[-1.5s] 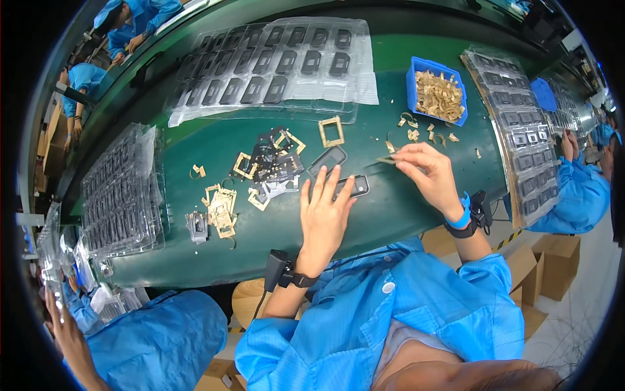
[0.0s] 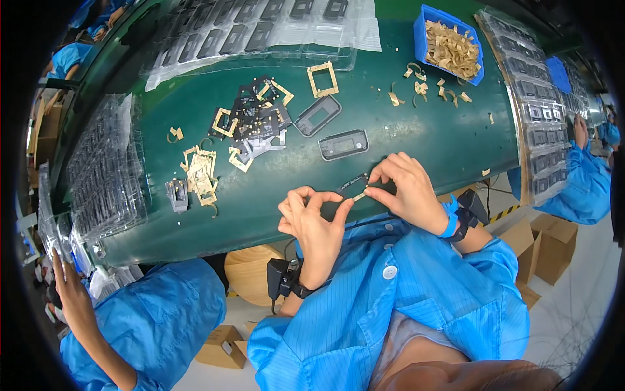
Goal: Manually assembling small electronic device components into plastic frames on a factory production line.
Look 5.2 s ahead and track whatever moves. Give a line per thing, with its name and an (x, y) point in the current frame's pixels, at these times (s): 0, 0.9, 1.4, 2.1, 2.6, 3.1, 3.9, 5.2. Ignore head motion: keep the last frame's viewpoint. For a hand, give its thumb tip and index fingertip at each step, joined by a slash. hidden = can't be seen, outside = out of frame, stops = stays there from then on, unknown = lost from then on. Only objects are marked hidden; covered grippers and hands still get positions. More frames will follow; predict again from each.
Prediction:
black flexible circuit sticker: (353, 189) (354, 189) (356, 189) (358, 185) (369, 171) (341, 152) (333, 138) (341, 145)
left hand: (351, 203)/(339, 200) (344, 197)/(335, 182) (341, 196)/(346, 182) (339, 214)/(344, 190) (361, 198)/(362, 184) (345, 166)/(348, 156) (340, 153)/(348, 146) (352, 158)/(354, 162)
right hand: (371, 192)/(379, 182) (366, 181)/(370, 172) (371, 184)/(369, 177) (391, 187)/(376, 173) (387, 174)/(380, 163) (366, 160)/(351, 147) (365, 157)/(355, 148) (365, 160)/(363, 157)

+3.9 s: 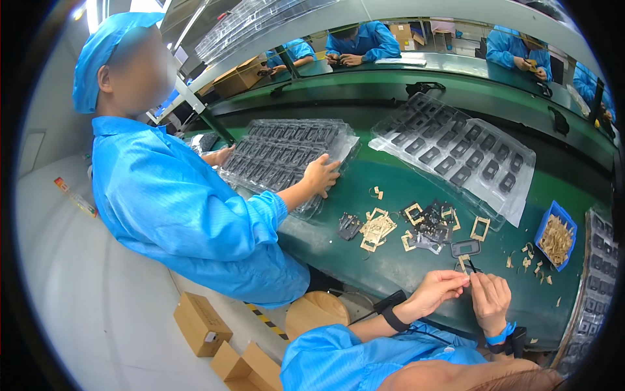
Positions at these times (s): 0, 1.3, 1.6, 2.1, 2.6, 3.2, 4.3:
black flexible circuit sticker: (466, 265) (466, 272) (477, 265) (480, 269) hidden hidden (472, 257)
left hand: (462, 277)/(468, 277) (465, 285)/(464, 289) (406, 236)/(411, 235) (238, 177)/(231, 171) (232, 182)/(228, 174) (227, 186)/(222, 180) (474, 275)/(477, 275)
right hand: (475, 286)/(476, 275) (474, 288)/(476, 284) (490, 278)/(492, 276) (485, 267)/(486, 271) (482, 282)/(482, 282) (478, 280)/(477, 280) (481, 274)/(483, 272)

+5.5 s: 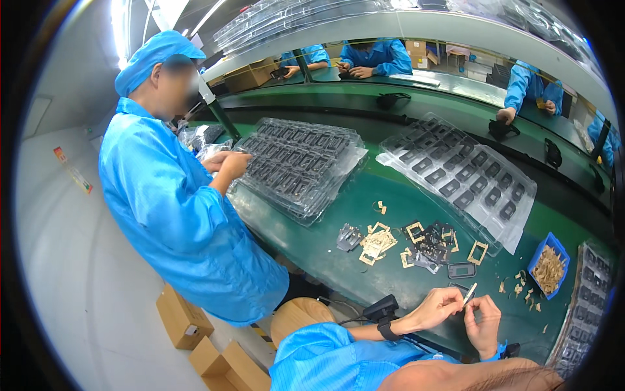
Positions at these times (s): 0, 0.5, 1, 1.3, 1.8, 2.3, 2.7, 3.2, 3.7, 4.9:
black flexible circuit sticker: (469, 295) (466, 297) (456, 302) (453, 306) (456, 319) (458, 311) (463, 295) (461, 293) (463, 293) (465, 298)
left hand: (460, 306)/(459, 309) (456, 308)/(454, 312) (450, 303)/(447, 312) (448, 304)/(444, 313) (450, 318)/(444, 326) (451, 293)/(456, 299) (454, 302)/(459, 302) stops
right hand: (469, 309)/(472, 308) (472, 307)/(474, 308) (519, 292)/(518, 291) (531, 298)/(534, 287) (476, 309)/(476, 297) (463, 314)/(466, 299) (471, 300)/(481, 285) (460, 307)/(464, 300) stops

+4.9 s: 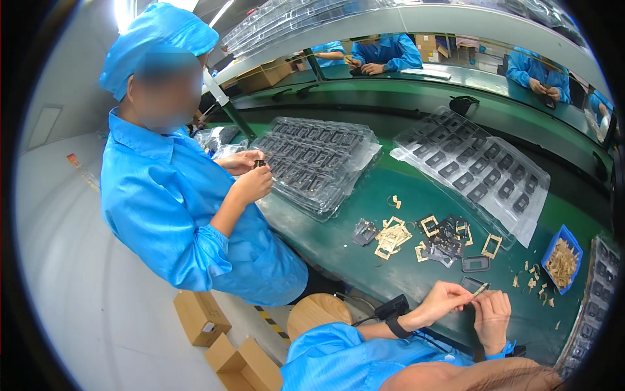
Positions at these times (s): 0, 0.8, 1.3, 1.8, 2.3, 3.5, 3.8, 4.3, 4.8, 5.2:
dark gray plastic housing frame: (474, 286) (474, 286) (474, 286) (474, 286) (474, 286) (473, 290) (465, 299) (451, 309) stops
black flexible circuit sticker: (478, 292) (461, 279) (466, 286) (454, 353) (456, 349) (469, 327) (473, 320) (478, 307) (453, 315) (448, 313)
left hand: (470, 296)/(472, 298) (448, 283)/(453, 284) (452, 291)/(458, 293) (449, 341)/(454, 341) (455, 338)/(458, 339) (460, 302)/(470, 274) (453, 307)/(460, 288) (435, 320)/(441, 291) (434, 322)/(440, 294) (434, 320)/(438, 304)
right hand: (476, 303)/(479, 300) (522, 300)/(527, 293) (476, 304)/(467, 301) (455, 342)/(450, 340) (457, 342)/(453, 338) (477, 326)/(476, 327) (561, 264)/(558, 269) (491, 308)/(489, 312) (466, 317)/(465, 324) (462, 315)/(461, 321)

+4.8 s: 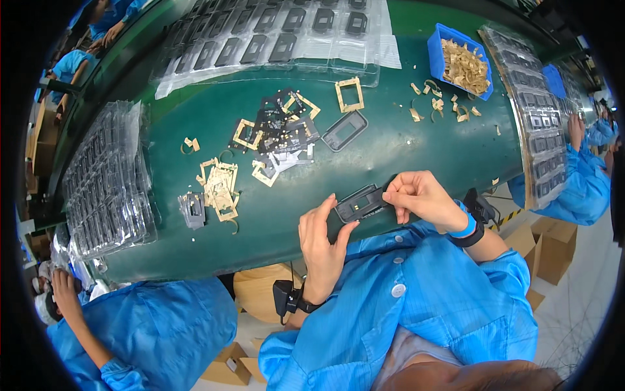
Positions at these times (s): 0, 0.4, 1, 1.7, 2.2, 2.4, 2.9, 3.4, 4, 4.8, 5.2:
left hand: (353, 223)/(331, 195) (352, 222)/(340, 207) (354, 225)/(354, 208) (353, 225)/(352, 207) (353, 226)/(353, 209) (352, 226)/(354, 212) (350, 225)/(348, 212) (353, 226)/(355, 213) (352, 225)/(354, 213) (346, 227)/(361, 210) (341, 228)/(362, 208)
right hand: (386, 194)/(390, 200) (378, 195)/(383, 200) (377, 195)/(384, 200) (377, 194)/(384, 199) (377, 196)/(384, 200) (377, 196)/(383, 200) (377, 195)/(383, 199) (377, 195)/(383, 199) (378, 209)/(368, 186) (376, 208)/(365, 185) (383, 212)/(371, 203)

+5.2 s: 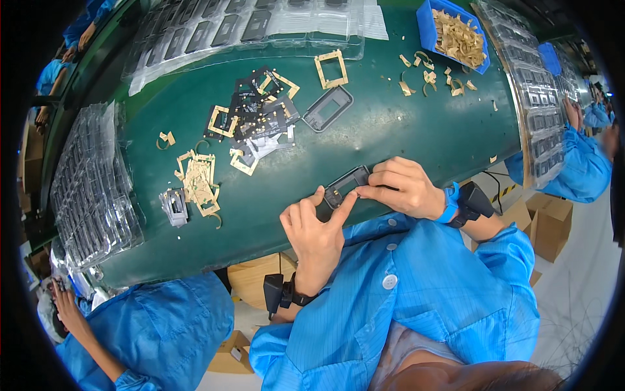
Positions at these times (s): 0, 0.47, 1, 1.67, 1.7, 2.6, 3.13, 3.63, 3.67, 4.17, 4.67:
dark gray plastic housing frame: (347, 187) (348, 188) (347, 187) (348, 187) (347, 187) (348, 190) (348, 190) (350, 185) (349, 186) (363, 183) (362, 185)
black flexible circuit sticker: (347, 188) (348, 189) (348, 188) (348, 188) (347, 188) (349, 191) (350, 192) (350, 186) (349, 187) (363, 184) (362, 186)
left hand: (331, 214)/(352, 192) (335, 213)/(349, 197) (339, 209)/(337, 189) (327, 213)/(348, 183) (328, 213)/(349, 183) (340, 207)/(336, 188) (339, 209)/(338, 192) (339, 208)/(338, 192) (338, 208)/(337, 192) (348, 193)/(339, 175) (356, 182)/(348, 176)
right hand: (375, 196)/(362, 187) (381, 197)/(368, 187) (371, 196)/(364, 171) (372, 195)/(361, 173) (373, 195)/(361, 174) (353, 180)/(347, 174) (345, 190)/(338, 182) (444, 103)/(447, 101) (461, 87)/(462, 84) (400, 161)/(399, 144) (367, 175)/(369, 167)

